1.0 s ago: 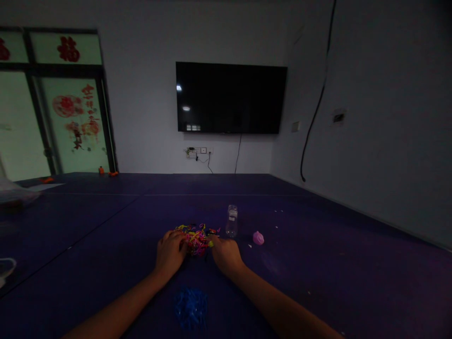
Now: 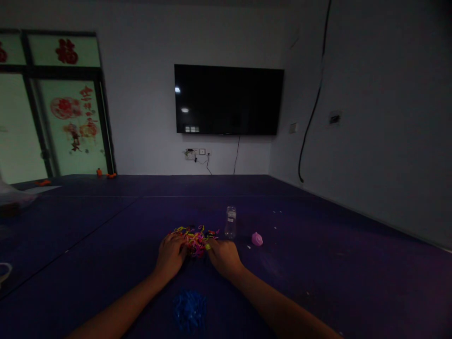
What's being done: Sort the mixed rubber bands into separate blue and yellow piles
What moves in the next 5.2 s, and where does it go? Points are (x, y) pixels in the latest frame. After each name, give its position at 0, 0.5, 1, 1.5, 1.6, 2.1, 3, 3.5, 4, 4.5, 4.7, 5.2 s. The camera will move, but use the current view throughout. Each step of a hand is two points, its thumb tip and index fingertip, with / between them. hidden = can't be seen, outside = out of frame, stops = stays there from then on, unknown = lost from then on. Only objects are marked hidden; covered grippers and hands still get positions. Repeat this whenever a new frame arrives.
left hand: (187, 245)/(190, 246) (191, 244)/(195, 243) (190, 245)/(193, 243) (178, 238)/(183, 232) (178, 238)/(183, 233) (181, 248)/(184, 238) (196, 250)/(201, 246) (199, 252)/(202, 246) (202, 263)/(199, 264) (196, 255)/(199, 257) (195, 252)/(199, 253) (200, 251)/(200, 257)
right hand: (209, 247)/(208, 248) (208, 248)/(208, 248) (209, 248)/(208, 248) (208, 247)/(207, 249) (208, 247)/(208, 249) (208, 248)/(208, 250) (206, 252)/(198, 243) (206, 252)/(203, 250) (207, 253)/(203, 251) (208, 252)/(205, 252) (207, 253)/(203, 252) (205, 255)/(202, 254)

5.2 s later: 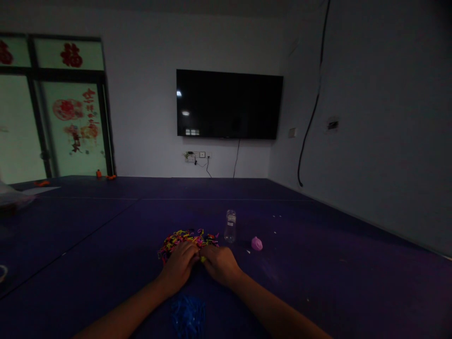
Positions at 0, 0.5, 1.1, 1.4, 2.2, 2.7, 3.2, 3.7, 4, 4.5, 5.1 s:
bunch of yellow rubber bands: (203, 258) (206, 253) (207, 253) (207, 253) (209, 253) (209, 252) (208, 252) (209, 253) (209, 253) (209, 251) (223, 285)
left hand: (200, 255)/(200, 261) (199, 261)/(203, 262) (199, 262)/(204, 261) (199, 264)/(205, 260) (200, 265)/(206, 259) (199, 266)/(205, 256) (200, 267)/(205, 258) (201, 269)/(208, 261) (201, 270)/(207, 259) (200, 269)/(209, 258) (205, 269)/(208, 265)
right hand: (204, 259)/(201, 259) (207, 253)/(205, 254) (208, 253)/(207, 251) (209, 253)/(206, 252) (209, 253)/(208, 251) (211, 252)/(209, 250) (211, 251)/(209, 249) (209, 249)/(210, 250) (210, 250)/(210, 250) (210, 248)/(210, 249) (225, 284)/(223, 278)

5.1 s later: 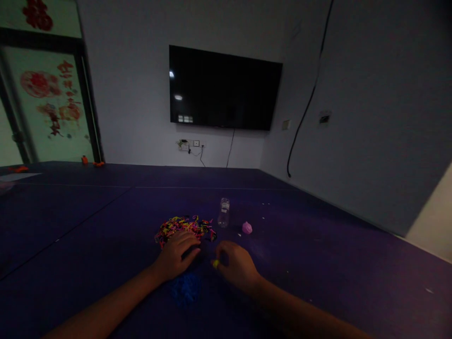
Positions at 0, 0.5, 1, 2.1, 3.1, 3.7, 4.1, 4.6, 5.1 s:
bunch of yellow rubber bands: (215, 264) hidden hidden (233, 294) (229, 291) stops
left hand: (200, 251)/(203, 247) (240, 307)/(243, 290) (237, 302)/(242, 296) (234, 302)/(236, 292) (173, 231)/(174, 231) (177, 237)/(179, 238) (182, 241)/(188, 235) (179, 238)/(183, 233) (180, 237)/(186, 229)
right hand: (217, 263)/(216, 257) (239, 283)/(228, 249) (240, 291)/(224, 255) (243, 290)/(228, 261) (239, 282)/(225, 261) (212, 231)/(201, 228) (200, 239)/(188, 236) (201, 238)/(193, 234) (193, 243)/(186, 237)

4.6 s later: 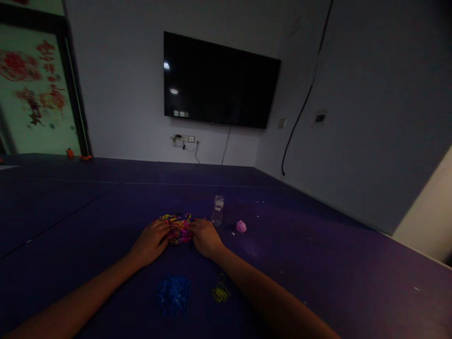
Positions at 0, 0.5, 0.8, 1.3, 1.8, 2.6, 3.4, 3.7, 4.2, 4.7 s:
right hand: (194, 236)/(185, 232) (185, 242)/(177, 235) (189, 236)/(187, 237) (185, 240)/(179, 235) (183, 243)/(178, 235) (182, 244)/(178, 236) (182, 245)/(177, 236) (181, 247)/(175, 240) (180, 248)/(176, 238) (182, 244)/(178, 241)

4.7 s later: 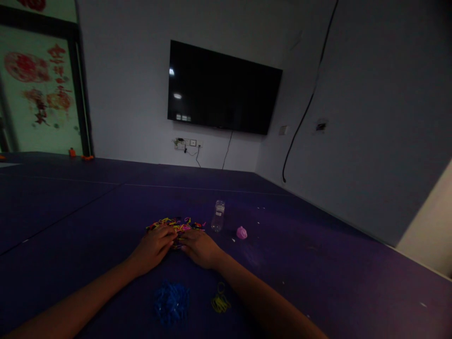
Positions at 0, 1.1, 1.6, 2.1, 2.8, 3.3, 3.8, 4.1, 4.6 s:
yellow rubber band: hidden (182, 232) (181, 232) (182, 231) (187, 234) (218, 297) hidden hidden hidden
left hand: (171, 241)/(180, 240) (171, 246)/(183, 241) (169, 247)/(183, 241) (171, 247)/(184, 240) (178, 248)/(192, 238) (202, 322)/(227, 314) (193, 265)/(198, 268) (172, 237)/(175, 234) (170, 239)/(175, 241)

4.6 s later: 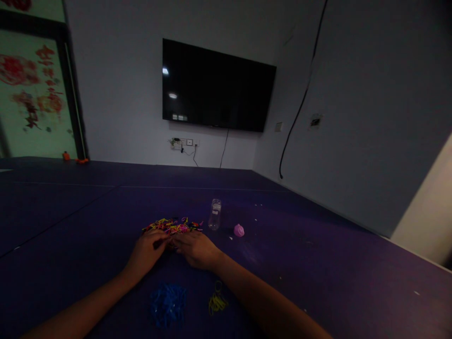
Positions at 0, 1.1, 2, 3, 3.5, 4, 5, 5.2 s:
yellow rubber band: hidden hidden (171, 240) (172, 238) (219, 313) (231, 328) hidden hidden
left hand: (166, 240)/(171, 242) (166, 238)/(171, 241) (166, 239)/(172, 242) (168, 239)/(173, 239) (212, 314)/(234, 314) (213, 322)/(230, 302) outside/(238, 311) outside/(241, 312)
right hand: (177, 254)/(170, 245) (176, 257)/(170, 253) (177, 254)/(172, 251) (177, 252)/(170, 245) (183, 244)/(178, 244) (181, 244)/(177, 245) (194, 219)/(189, 224) (194, 220)/(189, 225)

